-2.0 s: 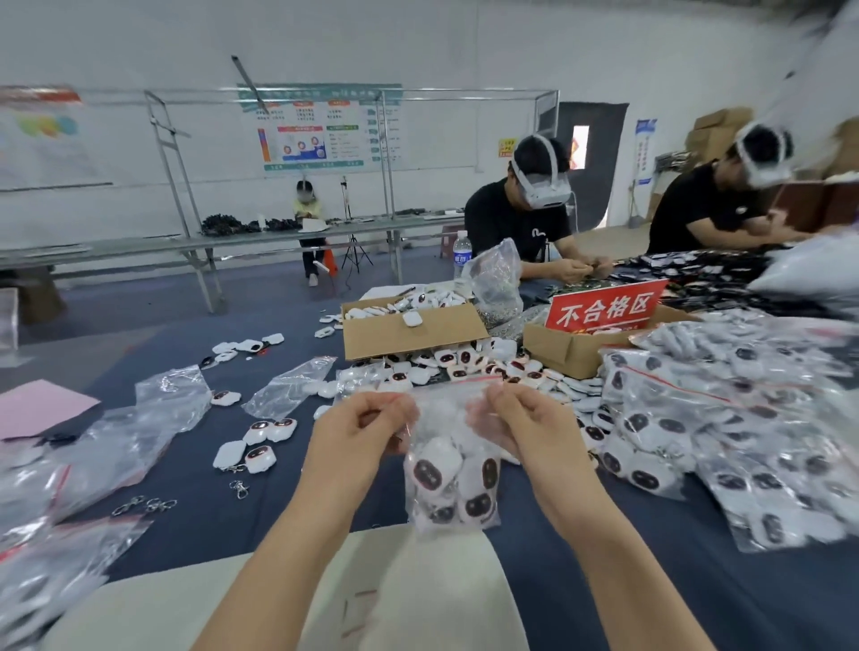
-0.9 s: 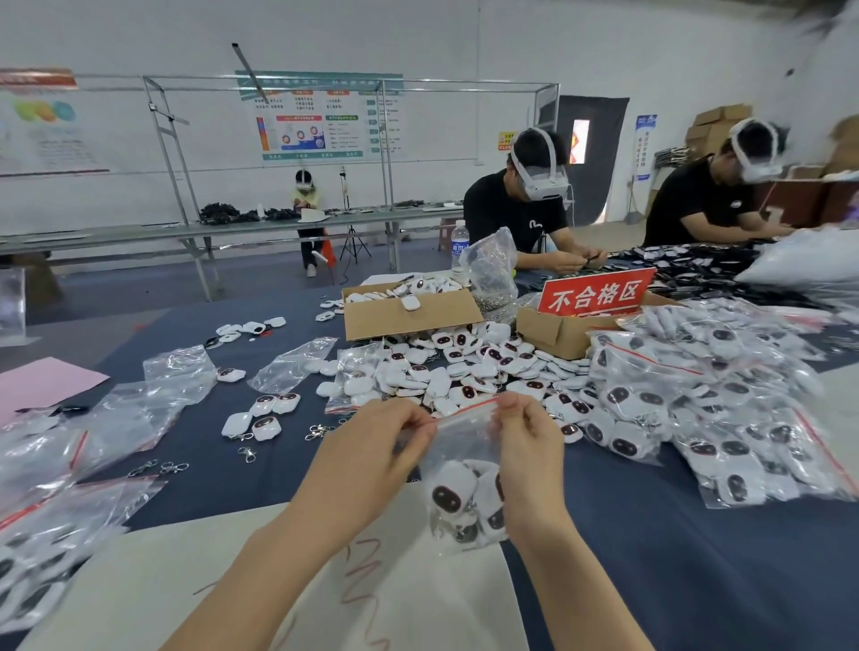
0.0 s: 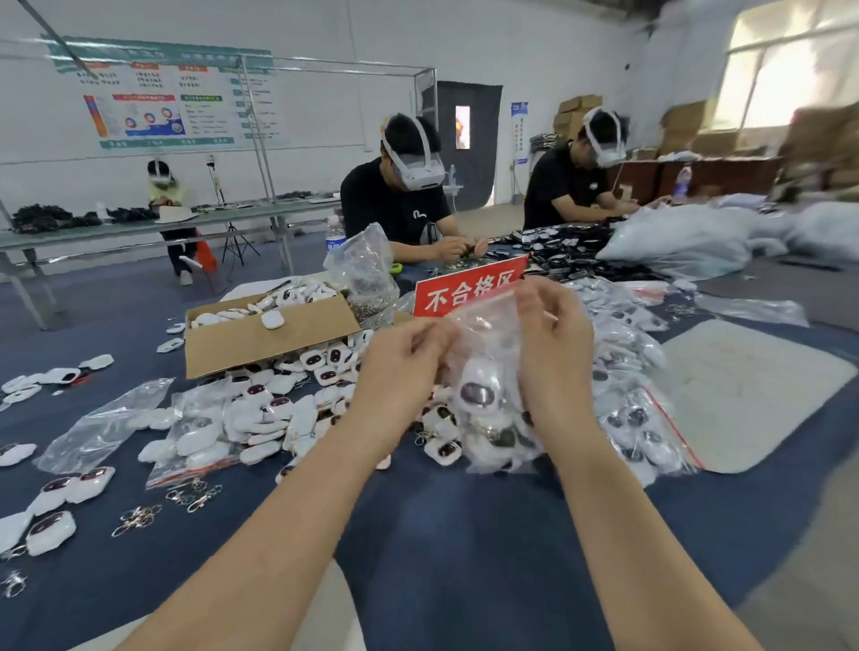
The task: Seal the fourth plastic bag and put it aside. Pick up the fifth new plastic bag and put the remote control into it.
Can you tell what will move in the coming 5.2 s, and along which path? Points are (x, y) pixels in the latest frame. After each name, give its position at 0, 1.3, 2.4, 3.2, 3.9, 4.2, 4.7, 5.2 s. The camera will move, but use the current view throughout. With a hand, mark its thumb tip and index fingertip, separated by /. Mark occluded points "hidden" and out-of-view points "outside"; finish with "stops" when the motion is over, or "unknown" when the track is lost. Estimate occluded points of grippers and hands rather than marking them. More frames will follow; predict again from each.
clear zip bag full of remotes: (494, 383) (545, 310) stops
clear zip bag with red seal: (103, 427) (102, 423) (198, 477) (320, 556) stops
white keychain remote: hidden hidden hidden hidden (256, 451) (237, 467) (248, 466) (252, 466)
left hand: (446, 325)/(467, 338) (97, 467)/(96, 465) (191, 423)/(194, 435) (265, 474)/(268, 464) (250, 448)/(263, 431) (225, 463)/(245, 454) (236, 463)/(251, 453) (249, 471)/(254, 454)
right hand: (527, 280)/(519, 278) (219, 441)/(212, 429) (222, 383)/(212, 407) (367, 413)/(381, 377) (266, 424)/(246, 425) (243, 464)/(242, 453) (255, 451)/(250, 454) (262, 450)/(252, 456)

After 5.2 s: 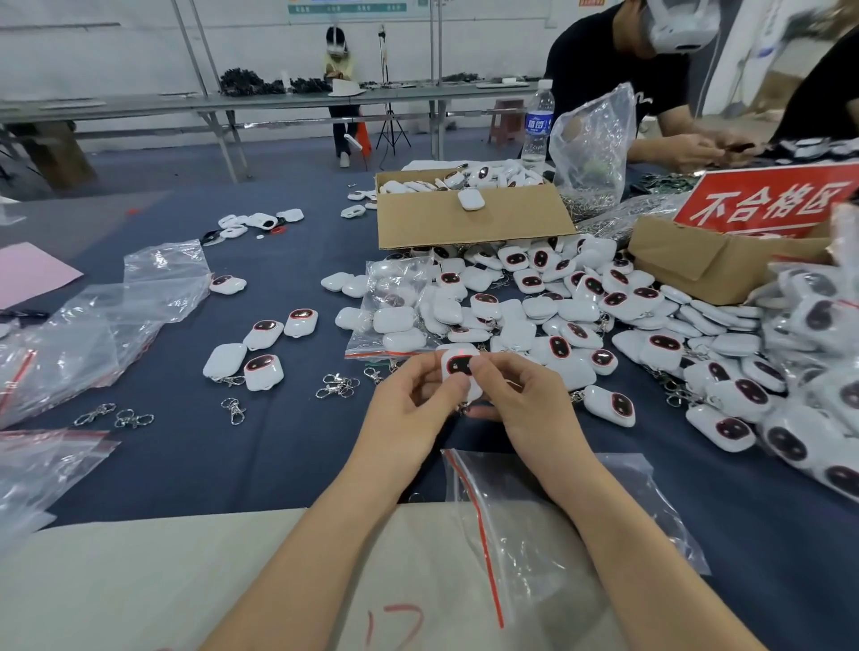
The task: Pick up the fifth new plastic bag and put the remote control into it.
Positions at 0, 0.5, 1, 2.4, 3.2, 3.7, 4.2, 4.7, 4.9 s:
clear zip bag with red seal: (561, 530) (561, 530) (561, 530) (583, 486) (590, 488) (577, 495) stops
white keychain remote: (460, 372) (453, 369) (453, 364) (584, 488) stops
white keychain remote: hidden hidden hidden (465, 353) (468, 364) (450, 381) (463, 379) (461, 380) (456, 385)
left hand: (460, 378)/(467, 359) (456, 381)/(453, 365) (449, 374)/(450, 358) (448, 403)/(491, 404) (464, 347)/(470, 344) (436, 378)/(461, 365) (463, 370)/(481, 355) (463, 392)/(471, 358) (453, 396)/(468, 368)
right hand: (474, 357)/(460, 360) (467, 371)/(456, 355) (465, 376)/(458, 355) (494, 359)/(510, 417) (474, 365)/(473, 364) (458, 379)/(458, 370) (473, 366)/(471, 379) (471, 374)/(465, 378) (465, 380)/(465, 383)

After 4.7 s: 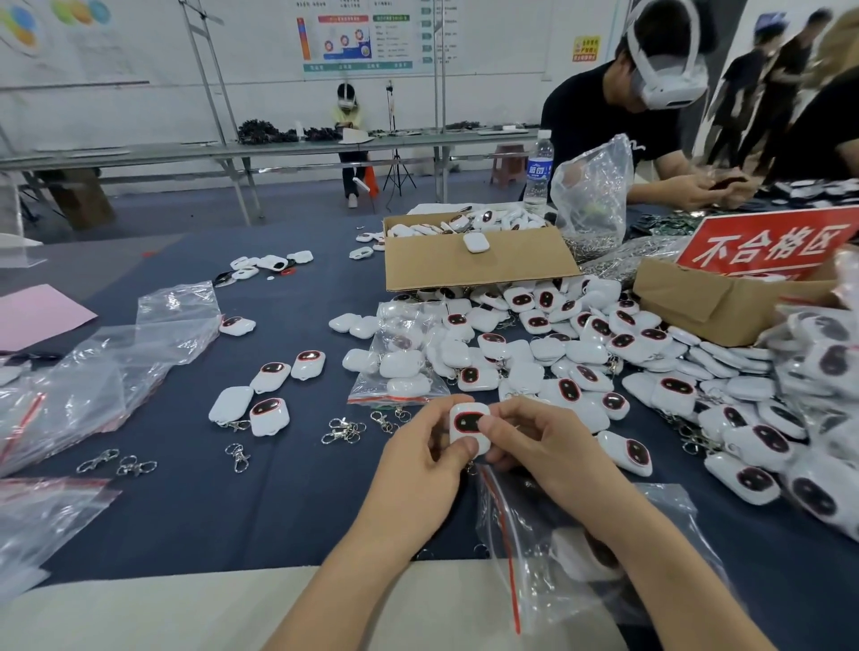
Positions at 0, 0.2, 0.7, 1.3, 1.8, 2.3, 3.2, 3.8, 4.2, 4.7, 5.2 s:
clear zip bag with red seal: (595, 554) (595, 554) (595, 554) (595, 554) (610, 557) (615, 543) (600, 536) stops
white keychain remote: (470, 427) (465, 433) (472, 427) (452, 414) (465, 437) (527, 503) (577, 530) stops
white keychain remote: hidden hidden hidden hidden hidden hidden hidden (478, 405) (478, 427) (488, 426) (486, 428)
left hand: (472, 440)/(480, 404) (462, 444)/(477, 414) (466, 439)/(469, 424) (452, 425)/(456, 401) (450, 426)/(476, 418) (504, 479)/(520, 474) (495, 424)/(464, 399) (478, 395)/(482, 379) (466, 413)/(490, 409) (485, 415)/(500, 396) (485, 437)/(489, 399)
right hand: (480, 421)/(474, 425) (474, 428)/(474, 431) (480, 439)/(476, 421) (466, 434)/(461, 412) (484, 442)/(493, 470) (504, 407)/(487, 393) (523, 398)/(498, 383) (490, 404)/(488, 414) (487, 424)/(480, 424) (499, 409)/(496, 427) (496, 411)/(491, 426)

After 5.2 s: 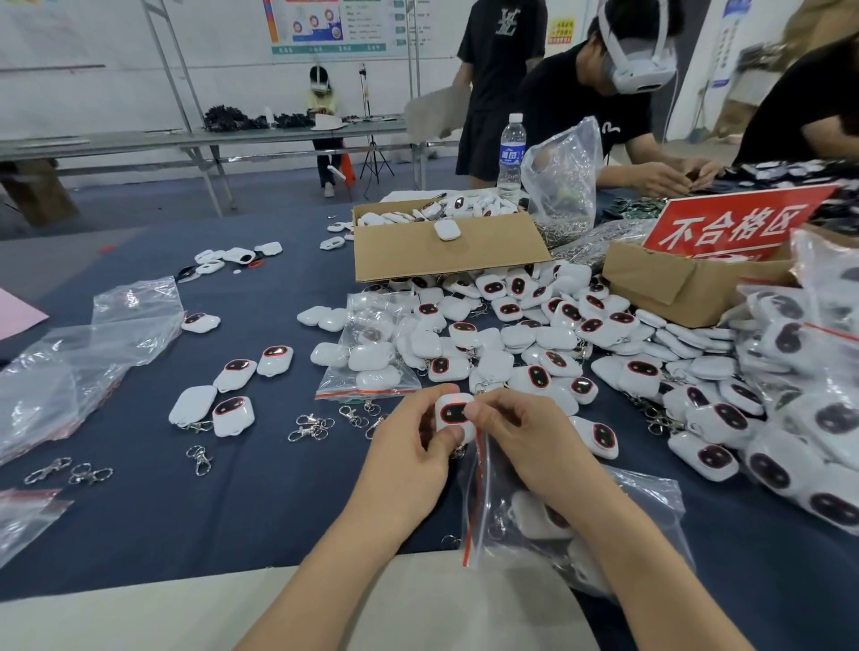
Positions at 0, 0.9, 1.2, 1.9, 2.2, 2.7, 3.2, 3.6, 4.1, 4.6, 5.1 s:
white keychain remote: (455, 417) (460, 409) (459, 417) (443, 391) (442, 435) (488, 464) (539, 522) stops
white keychain remote: hidden hidden hidden hidden hidden hidden hidden (506, 405) (459, 397) (435, 402) (447, 409)
left hand: (454, 427)/(457, 388) (453, 422)/(464, 400) (457, 424)/(464, 412) (452, 400)/(459, 386) (437, 427)/(451, 408) (473, 446)/(474, 451) (417, 406)/(455, 409) (415, 418)/(439, 401) (440, 387)/(463, 388) (435, 393)/(444, 393) (439, 401)/(452, 397)
right hand: (464, 401)/(458, 416) (461, 416)/(458, 400) (466, 422)/(464, 408) (452, 403)/(458, 397) (473, 398)/(463, 399) (485, 385)/(467, 389) (468, 399)/(450, 401) (493, 410)/(506, 376) (466, 400)/(457, 380) (459, 390)/(448, 382) (462, 398)/(454, 388)

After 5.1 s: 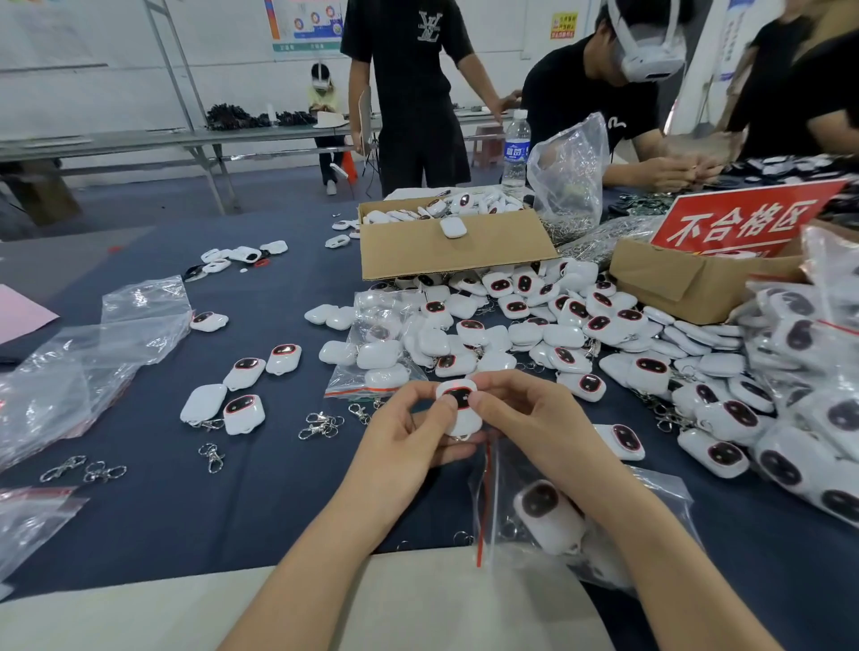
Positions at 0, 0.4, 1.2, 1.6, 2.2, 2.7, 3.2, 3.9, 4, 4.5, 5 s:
white keychain remote: (459, 407) (464, 409) (460, 411) (461, 407) (453, 410) (455, 468) (527, 482) stops
white keychain remote: hidden hidden hidden hidden hidden hidden hidden (524, 392) (521, 398) (464, 395) (457, 397)
left hand: (450, 399)/(462, 395) (456, 400)/(469, 392) (467, 420)/(471, 391) (456, 396)/(468, 395) (431, 390)/(460, 404) (448, 449)/(455, 446) (493, 467)/(513, 432) (407, 411)/(427, 400) (409, 414)/(430, 403) (468, 401)/(472, 373) (450, 390)/(468, 385)
right hand: (472, 396)/(464, 386) (473, 393)/(470, 387) (472, 396)/(470, 388) (477, 393)/(472, 382) (463, 402)/(463, 390) (488, 403)/(469, 409) (494, 407)/(482, 392) (521, 403)/(530, 378) (517, 408)/(530, 387) (477, 396)/(467, 353) (473, 386)/(462, 379)

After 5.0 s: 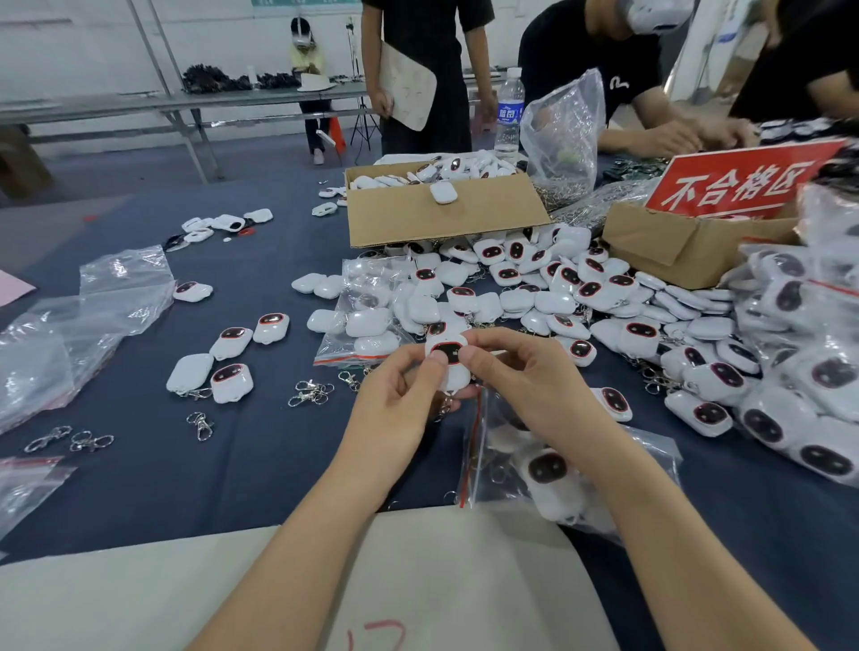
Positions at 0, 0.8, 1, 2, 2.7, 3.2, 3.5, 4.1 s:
white keychain remote: (447, 361) (454, 363) (450, 363) (436, 358) (452, 404) (440, 436) (474, 436) (527, 434)
left hand: (440, 355)/(458, 349) (457, 375)/(472, 347) (455, 378)/(467, 346) (438, 371)/(437, 354) (440, 385)/(459, 387) (437, 410)/(444, 406) (465, 414)/(471, 405) (403, 376)/(430, 344)
right hand: (463, 350)/(452, 344) (467, 351)/(457, 351) (465, 349)/(456, 346) (453, 365)/(448, 343) (491, 363)/(474, 356) (481, 386)/(465, 365) (481, 377)/(466, 359) (512, 341)/(498, 331)

